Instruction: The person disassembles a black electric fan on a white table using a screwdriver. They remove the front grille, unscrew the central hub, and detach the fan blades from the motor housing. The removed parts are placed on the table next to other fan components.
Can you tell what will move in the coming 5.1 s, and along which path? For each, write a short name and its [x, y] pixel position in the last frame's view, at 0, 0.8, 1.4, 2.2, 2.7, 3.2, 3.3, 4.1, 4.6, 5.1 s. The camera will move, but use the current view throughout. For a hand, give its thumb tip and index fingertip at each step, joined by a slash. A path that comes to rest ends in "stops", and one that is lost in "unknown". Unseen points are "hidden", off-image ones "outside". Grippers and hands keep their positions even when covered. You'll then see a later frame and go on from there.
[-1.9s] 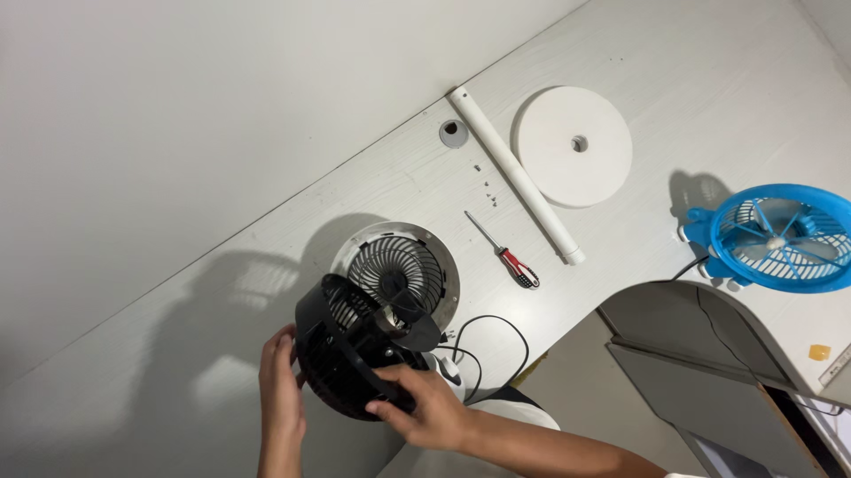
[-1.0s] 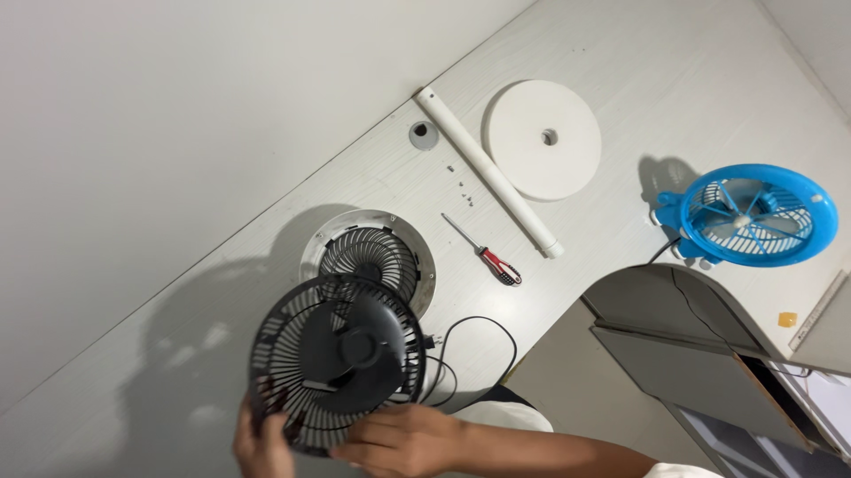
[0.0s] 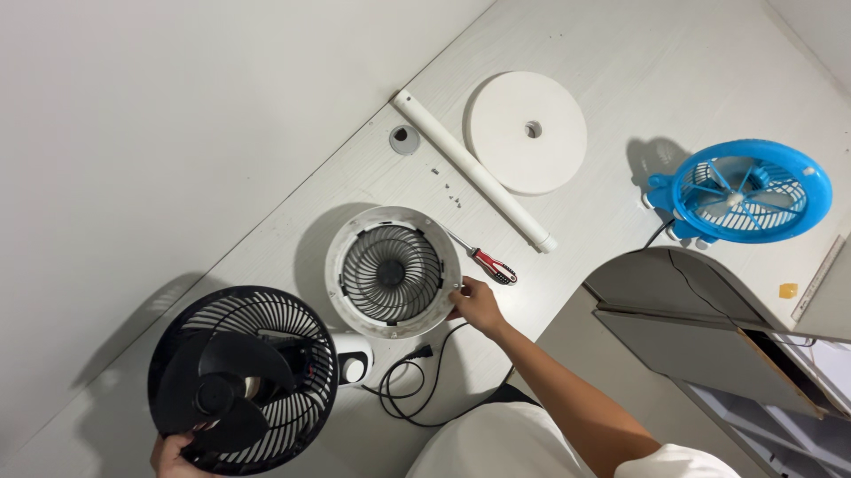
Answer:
black fan with blades and white control base: [243, 380] [235, 348] [240, 350] stops
white fan shroud with black spiral grille: [392, 272] [395, 264] [382, 263] [385, 265] [388, 266] [386, 260] [390, 261] [430, 260] [419, 256] [413, 257]
left hand: [234, 457]/[191, 426] [173, 400]/[166, 368] [177, 392]/[172, 366] [239, 372]/[229, 355] [424, 333]/[416, 309] [419, 321]/[421, 320] [418, 324]/[417, 322] [453, 361]/[461, 324] [443, 349]/[448, 322] [421, 333]/[429, 331]
right hand: [452, 293]/[446, 287] [452, 295]/[444, 292] [436, 295]/[430, 288] [474, 291]/[475, 278] [478, 293]/[479, 276] [464, 287]/[459, 283] [464, 284]/[458, 281] [508, 273]/[473, 260] [507, 266]/[456, 261] [497, 275]/[477, 272]

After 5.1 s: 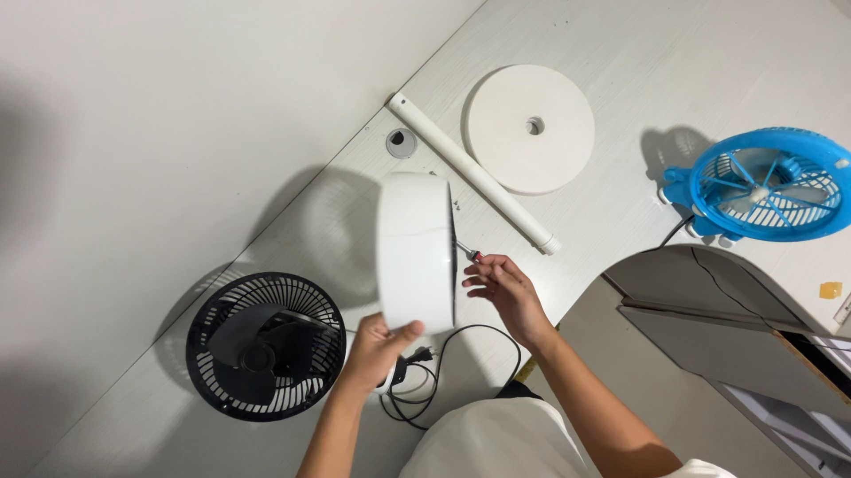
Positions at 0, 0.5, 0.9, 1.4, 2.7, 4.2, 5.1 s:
white fan shroud with black spiral grille: [418, 252] [422, 258] [431, 253] [432, 263] [533, 129] [430, 225] [408, 255]
red-handled screwdriver: [473, 255] [473, 255] [473, 255] [473, 255] [473, 255] [473, 255] [523, 258]
left hand: [421, 326]/[430, 324] [377, 330]/[394, 311] [378, 309]/[368, 276] [391, 302]/[364, 282] [500, 201]/[485, 165] [433, 289]/[395, 278] [439, 299]/[425, 304]
right hand: [496, 266]/[478, 264] [487, 260]/[463, 267] [490, 267]/[488, 257] [486, 272]/[490, 256] [564, 178]/[547, 187] [491, 210]/[483, 203] [548, 274]/[550, 261]

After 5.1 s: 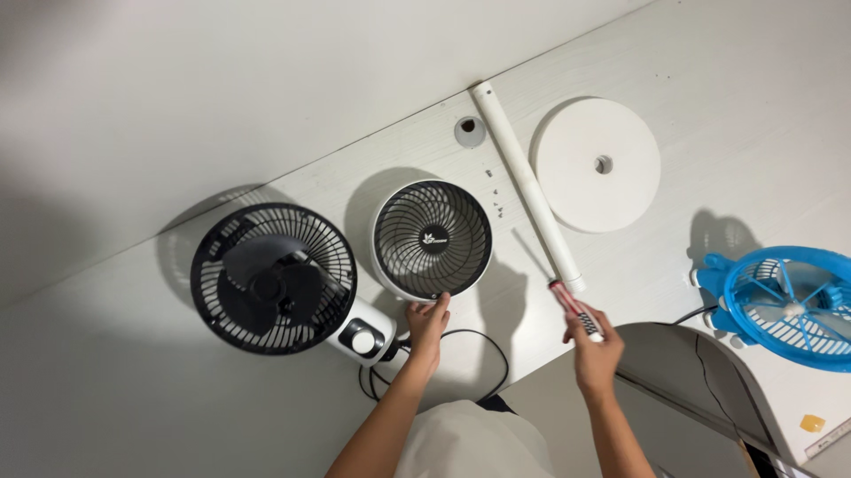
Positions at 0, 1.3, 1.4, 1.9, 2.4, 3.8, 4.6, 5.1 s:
red-handled screwdriver: [557, 288] [477, 326] [470, 328] [468, 319] [454, 302] [465, 304] [465, 308] [468, 316]
left hand: [447, 294]/[428, 293] [448, 310]/[444, 299] [448, 309]/[445, 300] [451, 309]/[447, 299] [453, 303]/[447, 299] [450, 311]/[452, 296] [448, 307]/[454, 299] [452, 309]/[443, 302]
right hand: [568, 312]/[572, 301] [489, 328]/[502, 316] [475, 333]/[496, 322] [476, 340]/[473, 315] [449, 346]/[476, 296] [500, 309]/[502, 277] [510, 329]/[487, 295] [499, 334]/[498, 311]

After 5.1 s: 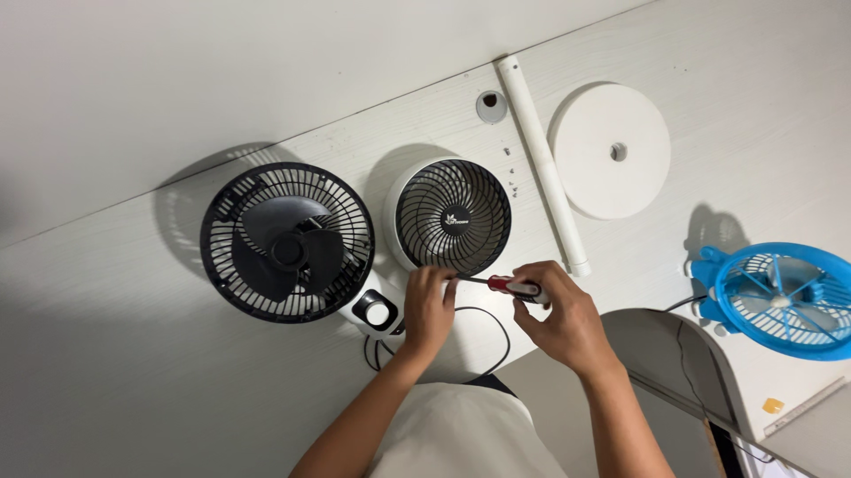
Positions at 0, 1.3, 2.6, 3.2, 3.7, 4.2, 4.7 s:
red-handled screwdriver: [497, 283] [500, 288] [482, 301] [477, 280] [498, 291] [491, 292] [490, 292]
left hand: [457, 282]/[449, 275] [468, 280]/[473, 279] [462, 263]/[469, 272] [464, 258]/[474, 256] [477, 274]/[482, 269] [468, 274]/[476, 268] [474, 274]/[479, 277]
right hand: [516, 305]/[518, 282] [512, 301]/[531, 281] [480, 318]/[467, 296] [492, 287]/[493, 263] [508, 294]/[534, 271] [500, 305]/[527, 275] [495, 314]/[514, 286]

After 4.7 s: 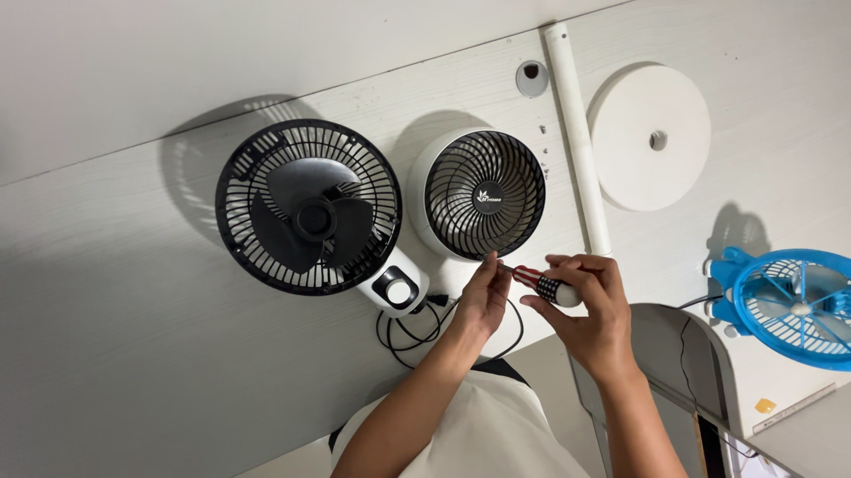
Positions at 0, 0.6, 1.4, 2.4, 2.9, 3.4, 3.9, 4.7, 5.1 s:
black fan with blades and white control base: [310, 208] [310, 208] [310, 208] [310, 208] [310, 208] [310, 208] [310, 208] [310, 208] [323, 181]
white fan shroud with black spiral grille: [481, 195] [481, 195] [479, 197] [479, 202] [570, 149] [674, 153] [672, 159] [639, 171] [639, 171]
red-handled screwdriver: [523, 275] [564, 273] [553, 243] [529, 248] [529, 248] [529, 248] [529, 248] [534, 238] [520, 243]
left hand: [491, 256]/[495, 260] [467, 264]/[459, 265] [470, 247]/[424, 195] [456, 230]/[424, 205] [495, 186]/[500, 129] [576, 151]/[580, 119] [599, 175]/[581, 136] [477, 253]/[468, 232] [333, 245]/[297, 256]
right hand: [524, 299]/[550, 271] [615, 268]/[610, 270] [537, 266]/[554, 258] [525, 218]/[535, 203] [590, 216]/[598, 192] [679, 216]/[709, 198] [678, 221]/[698, 210] [518, 262]/[542, 250] [507, 263]/[512, 260]

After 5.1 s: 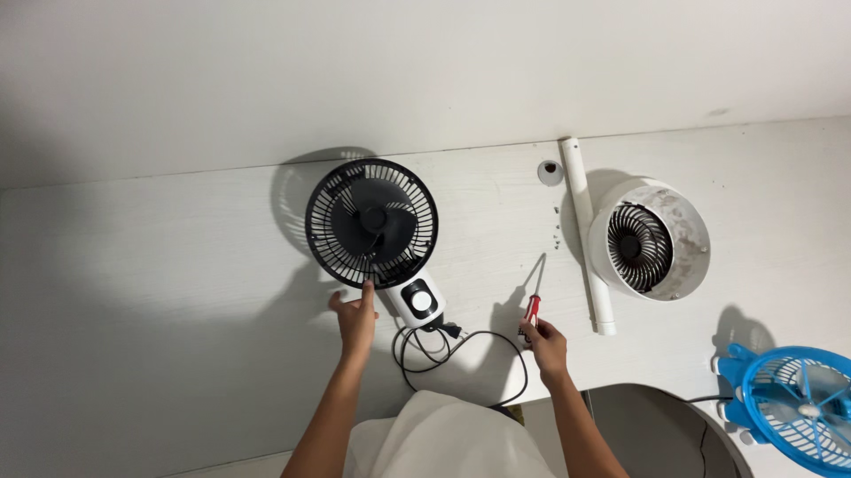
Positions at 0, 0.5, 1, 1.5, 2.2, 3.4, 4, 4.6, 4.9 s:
black fan with blades and white control base: [372, 226] [372, 239] [413, 262] [436, 252] [442, 254] [446, 265] [411, 256] [427, 251] [424, 244]
red-handled screwdriver: [535, 300] [512, 335] [505, 348] [504, 340] [523, 301] [507, 283] [518, 281] [496, 289] [491, 296]
left hand: [370, 284]/[336, 294] [370, 285]/[359, 281] [390, 299]/[384, 293] [396, 276]/[384, 261] [404, 245]/[381, 231] [415, 239]/[401, 241] [350, 263]/[342, 255] [449, 285]/[403, 264] [455, 276]/[416, 252]
right hand: [523, 323]/[528, 323] [506, 367]/[515, 354] [502, 379]/[508, 365] [506, 370]/[513, 352] [526, 321]/[531, 314] [512, 308]/[516, 299] [526, 301]/[518, 302] [501, 312]/[503, 297] [497, 320]/[497, 304]

